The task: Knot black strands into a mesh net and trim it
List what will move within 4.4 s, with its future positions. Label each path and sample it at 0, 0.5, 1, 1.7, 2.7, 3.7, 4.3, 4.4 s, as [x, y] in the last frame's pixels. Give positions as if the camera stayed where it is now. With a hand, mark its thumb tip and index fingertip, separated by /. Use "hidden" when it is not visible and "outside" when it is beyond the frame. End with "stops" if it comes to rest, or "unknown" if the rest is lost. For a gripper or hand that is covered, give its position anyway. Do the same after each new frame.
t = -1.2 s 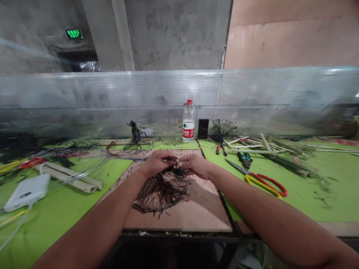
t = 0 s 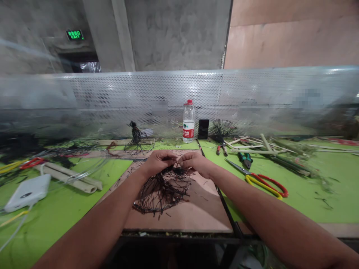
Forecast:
left hand: [176, 162]/[177, 159] [176, 162]/[177, 159] [175, 160]/[177, 159] [173, 153]/[175, 158] [170, 149]/[167, 154] [174, 152]/[173, 158] [180, 156]/[177, 160] [181, 157]/[177, 161]
right hand: [182, 167]/[179, 165] [179, 167]/[179, 168] [183, 163]/[184, 162] [188, 147]/[190, 149] [191, 146]/[194, 148] [183, 160]/[183, 160] stops

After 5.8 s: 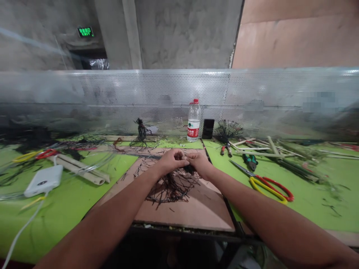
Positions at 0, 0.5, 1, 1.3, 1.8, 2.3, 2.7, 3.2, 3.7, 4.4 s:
left hand: [188, 163]/[184, 159] [189, 169]/[189, 166] [188, 166]/[188, 166] [186, 157]/[185, 158] [184, 155]/[184, 156] [184, 160]/[180, 158] [187, 167]/[186, 165] [187, 167]/[187, 165] [185, 170]/[185, 167] [185, 169]/[186, 164]
right hand: [183, 158]/[187, 164] [182, 159]/[189, 165] [183, 156]/[186, 160] [187, 152]/[188, 151] [186, 156]/[184, 150] [188, 161]/[183, 161] [186, 161]/[182, 161] [188, 160]/[181, 155] [190, 158]/[182, 154] [191, 168]/[192, 171]

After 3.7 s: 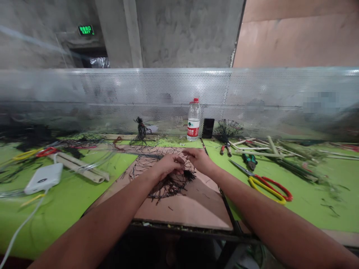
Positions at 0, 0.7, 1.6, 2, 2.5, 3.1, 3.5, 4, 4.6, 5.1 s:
left hand: [184, 169]/[184, 166] [184, 168]/[185, 163] [186, 164]/[184, 165] [185, 165]/[183, 163] [182, 165]/[183, 164] [179, 163]/[180, 166] [176, 160]/[181, 160] [177, 161]/[182, 162] [180, 159]/[183, 158] [181, 160]/[184, 159]
right hand: [189, 157]/[182, 153] [190, 167]/[191, 170] [186, 166]/[184, 167] [187, 168]/[185, 168] [187, 163]/[185, 165] [186, 166]/[185, 166] [186, 159]/[182, 156] [183, 165]/[180, 165] [182, 164]/[182, 165] [186, 165]/[186, 167]

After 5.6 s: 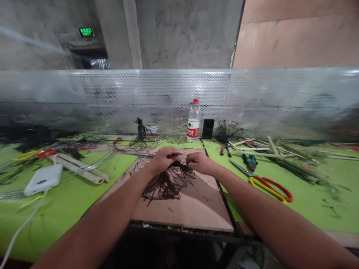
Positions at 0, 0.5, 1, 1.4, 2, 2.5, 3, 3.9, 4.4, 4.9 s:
black knotted mesh net on a wire hoop: [167, 179] [165, 175] [166, 177] [166, 176] [165, 176] [164, 176] [163, 172] [167, 146] [180, 135] [179, 137]
left hand: [179, 158]/[183, 156] [170, 147]/[172, 144] [178, 154]/[180, 153] [174, 149]/[174, 145] [173, 148]/[172, 145] [165, 141]/[165, 139] [174, 151]/[173, 148] [139, 124]/[142, 126] unknown
right hand: [191, 164]/[189, 167] [194, 171]/[193, 173] [186, 165]/[182, 165] [189, 161]/[191, 164] [191, 160]/[192, 163] [195, 150]/[190, 146] [189, 150]/[191, 151] [188, 152]/[189, 156] [202, 138]/[202, 145] [209, 132]/[208, 138]

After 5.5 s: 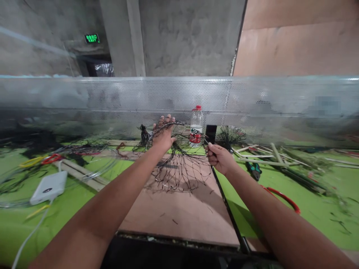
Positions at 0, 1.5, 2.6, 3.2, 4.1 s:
black knotted mesh net on a wire hoop: [177, 155] [207, 123] [150, 129] [173, 142] [187, 158]
left hand: [177, 138]/[176, 120] [170, 151]/[167, 143] [138, 130]/[144, 128] [148, 134]/[153, 135] [161, 141]/[164, 147]
right hand: [209, 145]/[208, 150] [241, 129]/[238, 134] [186, 173]/[183, 169] [207, 134]/[205, 140] [222, 148]/[221, 154]

